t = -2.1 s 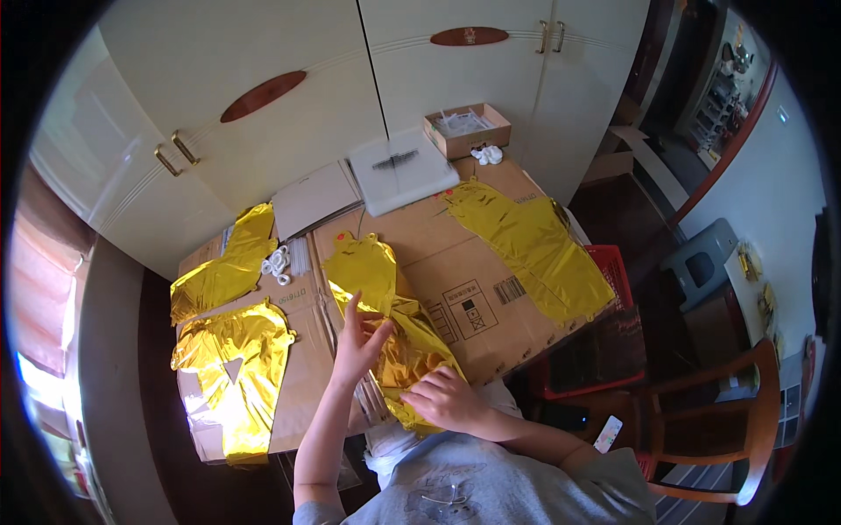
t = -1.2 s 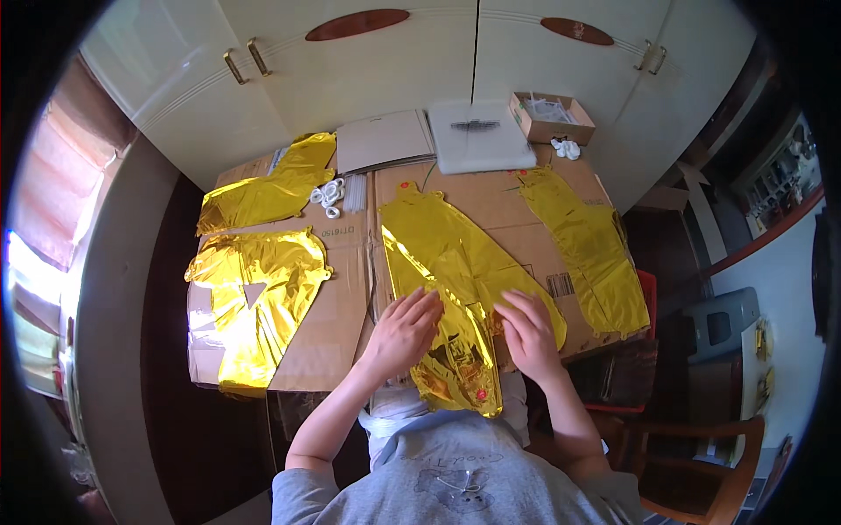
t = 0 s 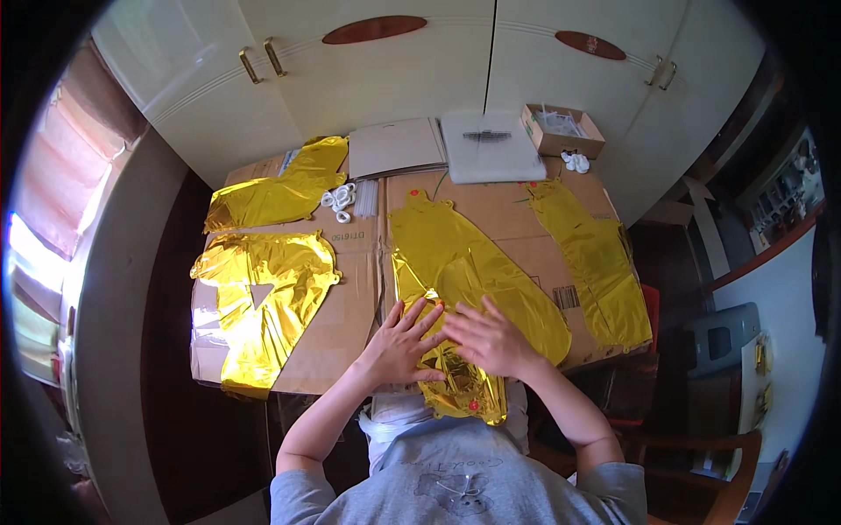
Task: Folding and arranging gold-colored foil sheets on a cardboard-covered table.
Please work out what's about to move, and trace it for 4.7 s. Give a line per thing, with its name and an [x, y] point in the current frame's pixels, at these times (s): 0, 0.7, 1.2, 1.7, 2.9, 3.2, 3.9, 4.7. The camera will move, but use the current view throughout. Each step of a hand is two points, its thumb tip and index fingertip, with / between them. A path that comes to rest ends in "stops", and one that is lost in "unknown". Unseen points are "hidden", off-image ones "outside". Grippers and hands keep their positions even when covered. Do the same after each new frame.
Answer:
gold foil balloon sheet: [457, 293] [461, 296] [460, 294] [460, 295] [482, 294] stops
left hand: [443, 379]/[450, 323] [415, 305]/[402, 251] [412, 286]/[393, 233] [417, 342]/[411, 281] [436, 310]/[430, 259] [433, 302]/[423, 250] [433, 307]/[433, 260] [444, 337]/[433, 282]
right hand: [459, 349]/[447, 326] [455, 358]/[444, 341] [459, 353]/[447, 340] [460, 353]/[449, 341] [475, 354]/[463, 339] [476, 353]/[463, 340] stops

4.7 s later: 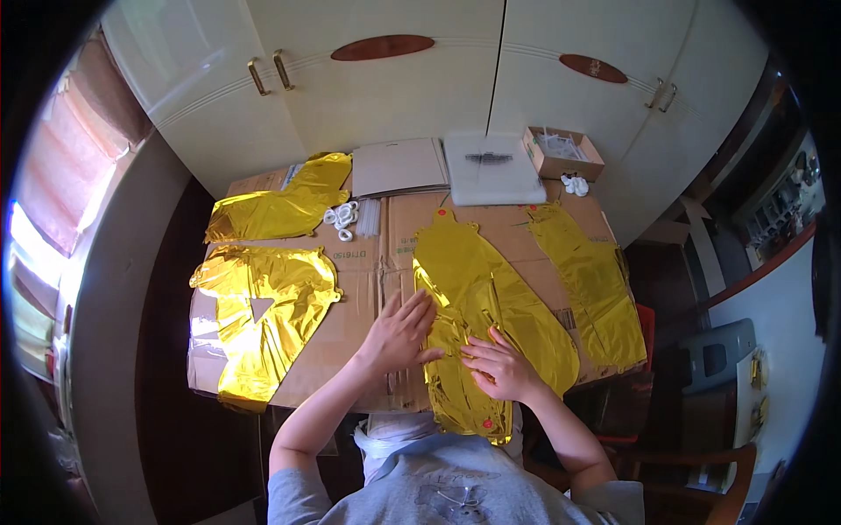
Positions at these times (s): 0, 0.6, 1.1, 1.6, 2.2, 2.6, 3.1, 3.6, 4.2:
left hand: [443, 357]/[433, 302] [436, 321]/[418, 263] [428, 292]/[413, 242] [440, 376]/[436, 313] [435, 325]/[417, 268] [423, 325]/[407, 262] [421, 353]/[429, 297] [419, 380]/[432, 302] [422, 365]/[429, 295]

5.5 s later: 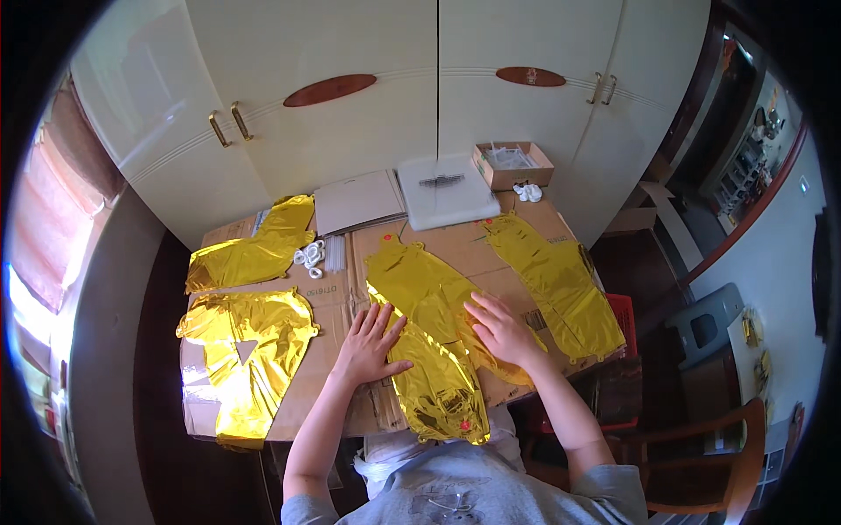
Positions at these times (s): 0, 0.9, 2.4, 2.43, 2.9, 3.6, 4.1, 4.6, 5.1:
gold foil balloon sheet: [435, 331] [433, 333] [426, 332] [428, 333] [425, 340] [428, 339] [427, 332] [420, 330] [417, 329]
right hand: [472, 328]/[467, 305] [502, 334]/[514, 304] [455, 387]/[450, 368] [449, 389]/[443, 371] [428, 399]/[422, 388] [429, 398]/[422, 385] [427, 390]/[419, 375] [406, 391]/[403, 380] [460, 331]/[459, 313]

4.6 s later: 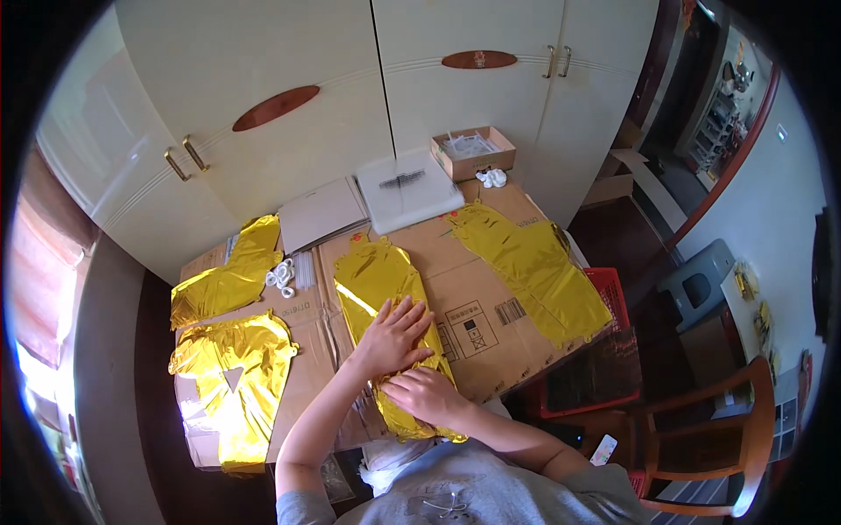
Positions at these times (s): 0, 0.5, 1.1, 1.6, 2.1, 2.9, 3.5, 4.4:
left hand: [430, 354]/[432, 313] [418, 359]/[416, 319] [419, 358]/[418, 326] [415, 350]/[415, 322] [433, 315]/[427, 283] [429, 317]/[417, 284] unknown
right hand: [391, 399]/[386, 388] [437, 331]/[434, 313] [437, 339]/[434, 322] [444, 354]/[439, 339] [442, 353]/[438, 337] [430, 375]/[426, 353] unknown

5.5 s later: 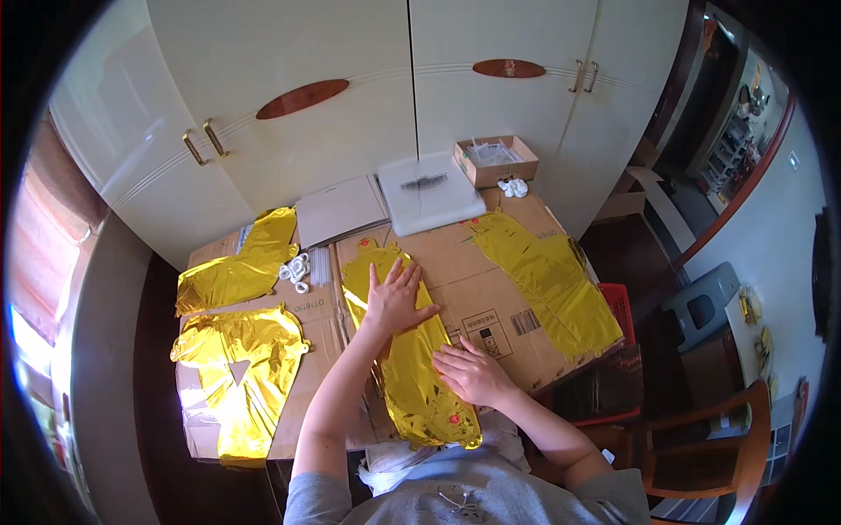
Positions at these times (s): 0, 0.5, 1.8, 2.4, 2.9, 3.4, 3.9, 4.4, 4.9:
left hand: [439, 310]/[415, 266] [431, 328]/[410, 263] [427, 291]/[405, 251] [445, 328]/[423, 288] [439, 300]/[406, 258] [401, 329]/[392, 295] [379, 364]/[370, 334] stops
right hand: [442, 378]/[436, 361] [452, 348]/[443, 336] [469, 359]/[452, 358] [466, 359]/[451, 357] [465, 361]/[453, 358] [469, 368]/[458, 365] [472, 434]/[458, 429] [474, 432]/[470, 429] [480, 430]/[476, 426]

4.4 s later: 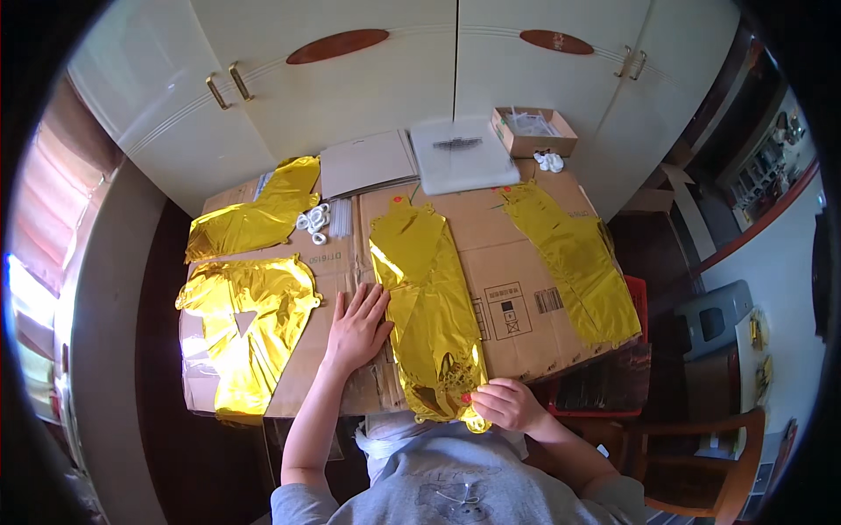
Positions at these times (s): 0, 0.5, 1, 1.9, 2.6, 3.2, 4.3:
right hand: [481, 409]/[478, 405] [487, 408]/[484, 403] [488, 406]/[485, 401] [491, 395]/[475, 373] [493, 400]/[474, 377] [487, 410]/[487, 408] [437, 315]/[438, 274]

